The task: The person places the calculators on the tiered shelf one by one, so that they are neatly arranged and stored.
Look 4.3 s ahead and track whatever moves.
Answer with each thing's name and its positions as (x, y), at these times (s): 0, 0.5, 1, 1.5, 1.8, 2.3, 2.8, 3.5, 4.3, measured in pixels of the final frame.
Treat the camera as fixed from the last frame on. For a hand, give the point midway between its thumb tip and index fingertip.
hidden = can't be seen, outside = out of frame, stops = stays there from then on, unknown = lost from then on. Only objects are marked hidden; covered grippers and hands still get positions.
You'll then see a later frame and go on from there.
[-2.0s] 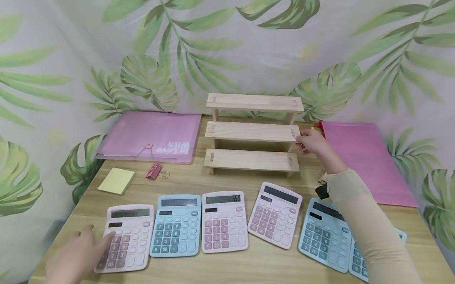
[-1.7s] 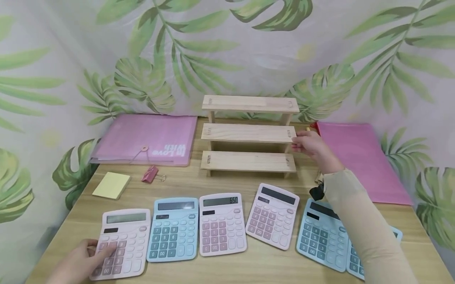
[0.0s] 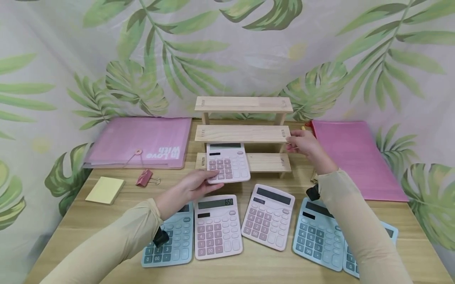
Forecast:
blue calculator: (171, 234) (171, 234) (171, 234) (171, 234) (169, 232) (161, 220) (247, 175) (275, 163) (270, 161)
left hand: (211, 171) (208, 176) (205, 179) (176, 189) (156, 214) (143, 201) (221, 164) (250, 151) (251, 160)

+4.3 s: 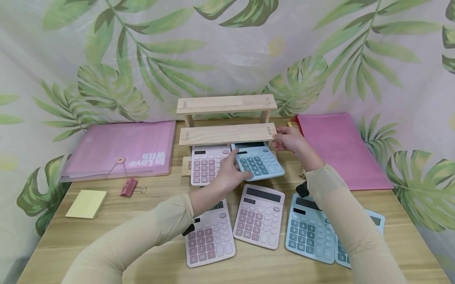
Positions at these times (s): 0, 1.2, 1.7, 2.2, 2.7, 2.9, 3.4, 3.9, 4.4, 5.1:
pink calculator: (210, 232) (210, 232) (209, 231) (199, 211) (211, 137) (212, 132) (212, 131) (209, 131) stops
left hand: (237, 161) (234, 176) (178, 211) (176, 187) (185, 127) (185, 124) (186, 128) (182, 129) unknown

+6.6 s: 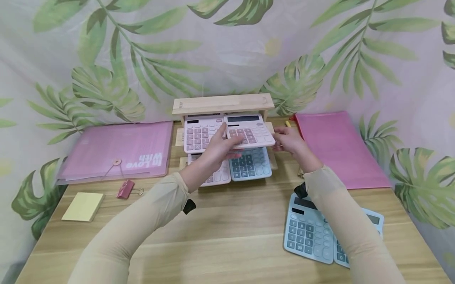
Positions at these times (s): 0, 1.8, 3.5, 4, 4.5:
blue calculator: (354, 238) (354, 238) hidden hidden (229, 107)
left hand: (226, 129) (169, 123) (172, 134) stops

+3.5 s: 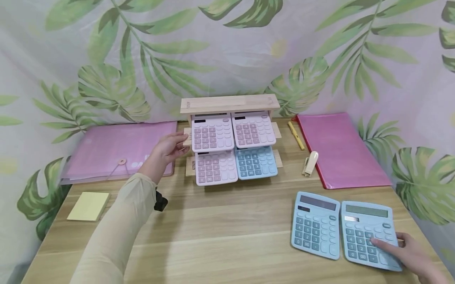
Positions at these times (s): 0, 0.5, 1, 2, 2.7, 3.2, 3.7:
blue calculator: (316, 225) (316, 225) (316, 225) (316, 225) (316, 225) (315, 225) (303, 170)
blue calculator: hidden hidden (238, 107) (208, 98) stops

